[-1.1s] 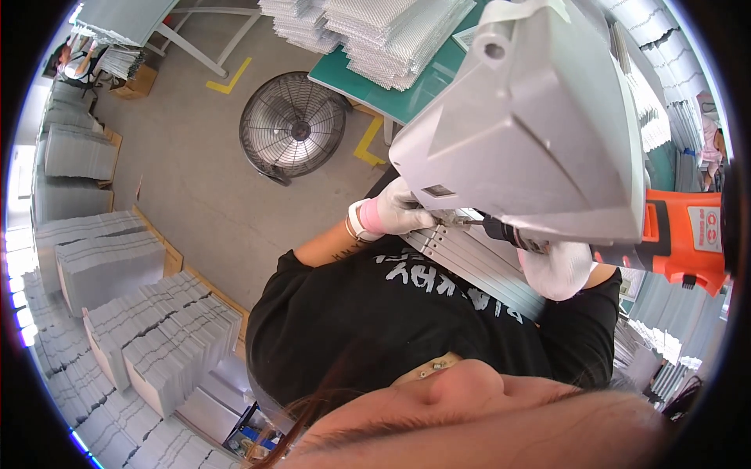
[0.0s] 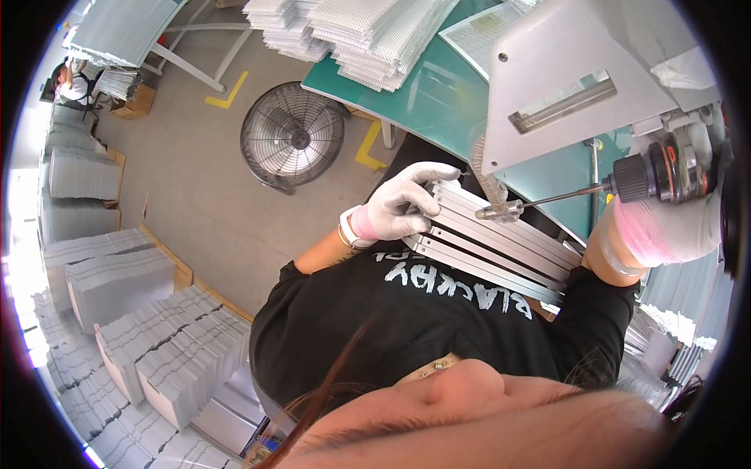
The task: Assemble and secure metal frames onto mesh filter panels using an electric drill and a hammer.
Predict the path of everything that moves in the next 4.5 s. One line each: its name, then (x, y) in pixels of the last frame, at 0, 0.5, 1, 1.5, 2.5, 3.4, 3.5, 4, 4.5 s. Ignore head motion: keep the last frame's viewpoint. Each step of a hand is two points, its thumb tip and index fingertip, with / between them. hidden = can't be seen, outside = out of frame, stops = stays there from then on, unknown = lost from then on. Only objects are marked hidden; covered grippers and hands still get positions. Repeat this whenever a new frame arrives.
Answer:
orange electric drill with screw feeder: (651, 147) (603, 165) (603, 165) (602, 170) (567, 161) (663, 157) (665, 155) (605, 155) (605, 160)
metal-framed mesh filter panel: (516, 223) (504, 228) (505, 225) (508, 226) (496, 228) (533, 197) (526, 192) stops
left hand: (427, 234)/(433, 214) (429, 240)/(425, 215) (434, 230)/(421, 212) (435, 227)/(423, 212) (437, 227)/(425, 209) (432, 223)/(439, 216) (429, 216)/(436, 211) (432, 219)/(432, 212) (435, 216)/(433, 211)
right hand: (706, 137)/(683, 85) (679, 178)/(646, 103) (676, 184)/(645, 105) (652, 164)/(640, 95) (545, 144)/(590, 95) unknown

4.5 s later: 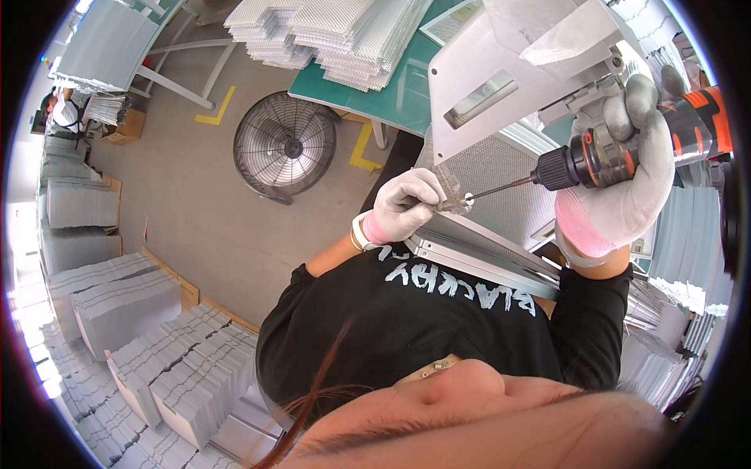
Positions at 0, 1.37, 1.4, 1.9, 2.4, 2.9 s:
orange electric drill with screw feeder: (595, 131) (641, 101) (642, 99) (646, 105) (614, 112) (601, 128)
stack of metal-framed mesh filter panels: (483, 266) (499, 253) (499, 249) (503, 238) (489, 250) (490, 248)
metal-framed mesh filter panel: (495, 240) (505, 236) (506, 233) (511, 205) (504, 189) (504, 189)
left hand: (433, 208)/(431, 203) (424, 211)/(437, 189) (422, 216)/(435, 193) (429, 213)/(429, 200) (416, 218)/(444, 230) (419, 217)/(435, 210)
right hand: (643, 116)/(631, 111) (696, 95)/(672, 54) (697, 91)/(674, 51) (698, 105)/(680, 59) (681, 110)/(657, 66) (673, 116)/(646, 63)

